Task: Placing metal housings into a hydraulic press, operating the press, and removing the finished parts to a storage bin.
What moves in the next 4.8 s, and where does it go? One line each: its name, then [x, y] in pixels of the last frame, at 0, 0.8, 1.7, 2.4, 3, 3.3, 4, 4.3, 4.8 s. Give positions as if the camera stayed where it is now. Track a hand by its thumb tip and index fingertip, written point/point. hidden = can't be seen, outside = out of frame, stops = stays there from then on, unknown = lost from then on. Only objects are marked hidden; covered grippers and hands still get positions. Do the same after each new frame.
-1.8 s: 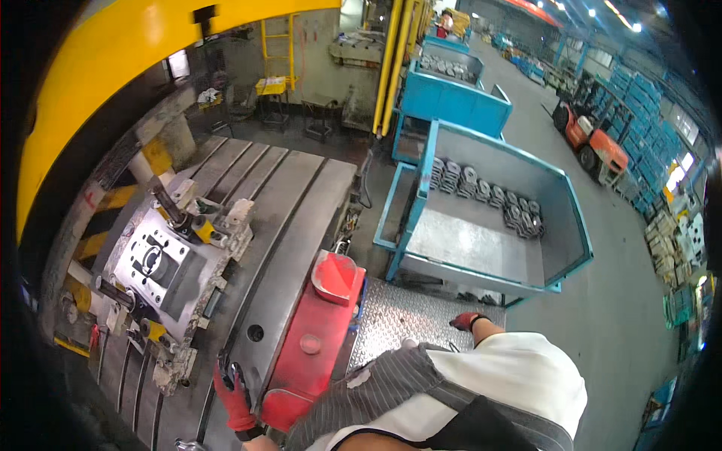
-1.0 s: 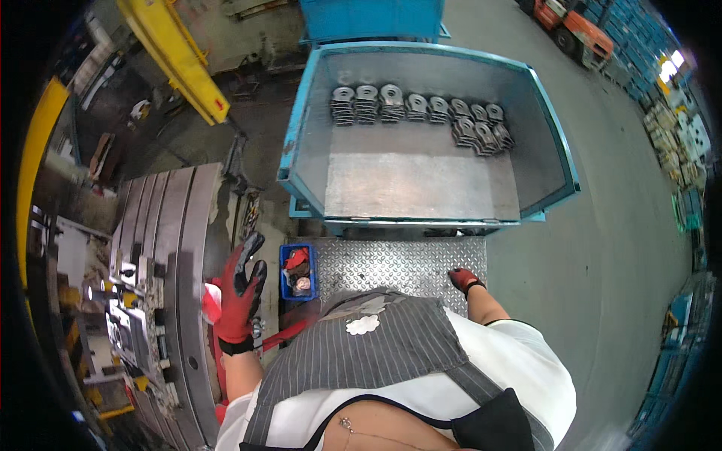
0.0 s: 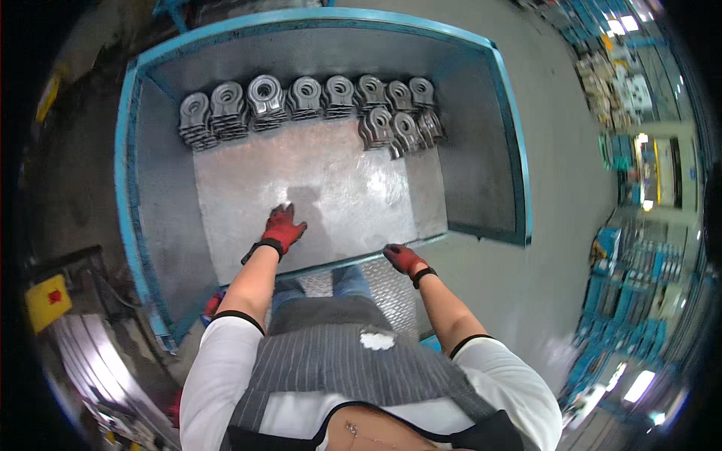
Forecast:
stack of metal housings: [376, 127] [352, 164] [326, 221] [317, 213] [303, 215] [297, 207] [296, 210] [297, 216] [284, 243]
stack of metal housings: [405, 133] [405, 133] [394, 152] [355, 195] [349, 217] [344, 216] [335, 222] [343, 230] [353, 240]
left hand: [305, 225]/[290, 204] [327, 229]/[288, 209] [322, 247]/[319, 241] [311, 231]/[305, 221] [296, 230]/[298, 222] [289, 227]/[294, 218] [294, 230]/[297, 221] [294, 238]/[301, 227] [295, 264]/[290, 251]
right hand: [384, 252]/[385, 252] [340, 175]/[356, 161] [399, 156]/[405, 152] [367, 192]/[362, 177] [362, 212]/[355, 209] [363, 206]/[348, 204] [351, 213]/[337, 211] [363, 220]/[347, 218] [374, 226]/[352, 224]

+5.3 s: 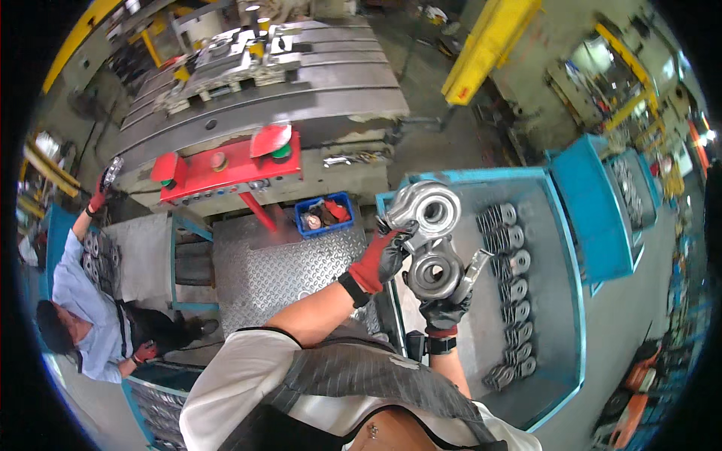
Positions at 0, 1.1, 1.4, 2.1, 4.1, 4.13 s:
stack of metal housings: [426, 211] [287, 119] [296, 131] [264, 126] [246, 99] [246, 99]
stack of metal housings: [444, 272] [357, 128] [355, 122] [357, 111] hidden hidden
left hand: [406, 232]/[409, 217] [291, 129]/[303, 120] [301, 140]/[310, 138] [245, 116]/[232, 108] [201, 158]/[186, 142] [202, 157]/[187, 141]
right hand: [461, 283]/[455, 267] [401, 104]/[366, 99] [386, 95]/[389, 86] [336, 136]/[340, 103] [238, 71]/[235, 51] [240, 64]/[235, 47]

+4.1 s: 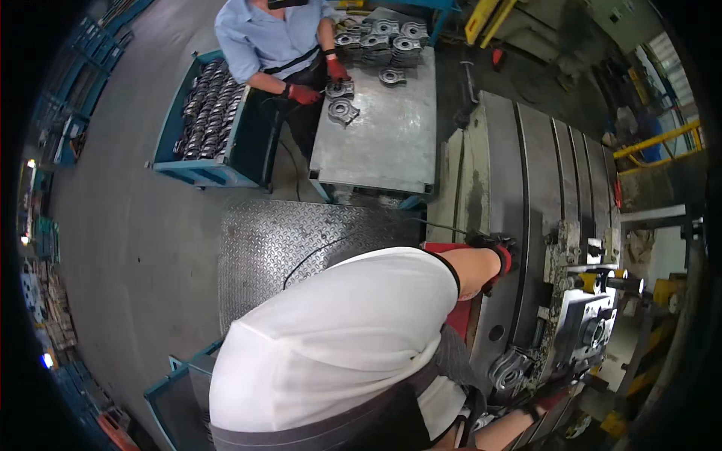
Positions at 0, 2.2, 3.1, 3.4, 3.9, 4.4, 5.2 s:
single metal housing: [593, 333] [593, 333] [593, 333] [593, 333] [593, 333] [593, 333] [604, 315]
left hand: [487, 303]/[515, 274] [495, 213]/[501, 208] [431, 220]/[445, 220] [437, 220]/[444, 217] [487, 208]/[490, 194] [582, 316]/[598, 296] [583, 316]/[605, 296]
right hand: [557, 369]/[578, 365] [449, 417]/[454, 418] [429, 388]/[434, 381] [431, 389]/[444, 382] [462, 401]/[473, 404] [464, 377]/[481, 385] [462, 379]/[478, 386]

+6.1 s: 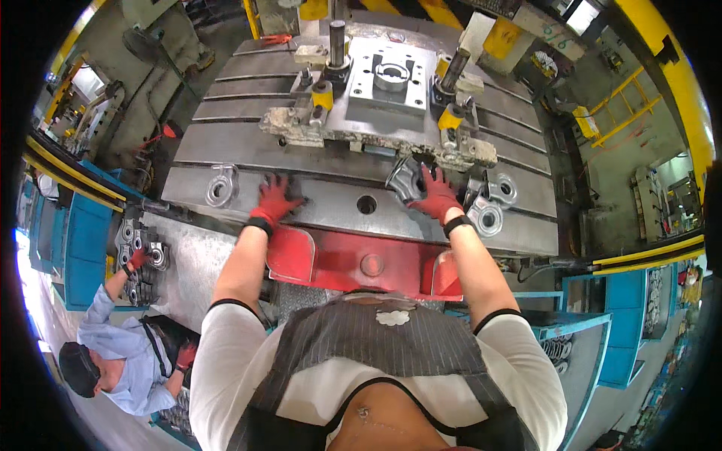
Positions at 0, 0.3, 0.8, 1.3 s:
single metal housing: [408, 178] [411, 176] [389, 74] [391, 72]
left hand: [299, 202]/[281, 173] [311, 212]/[295, 177] stops
right hand: [413, 208]/[426, 167] [410, 200]/[422, 155] [381, 70]/[415, 64] [383, 85]/[398, 66]

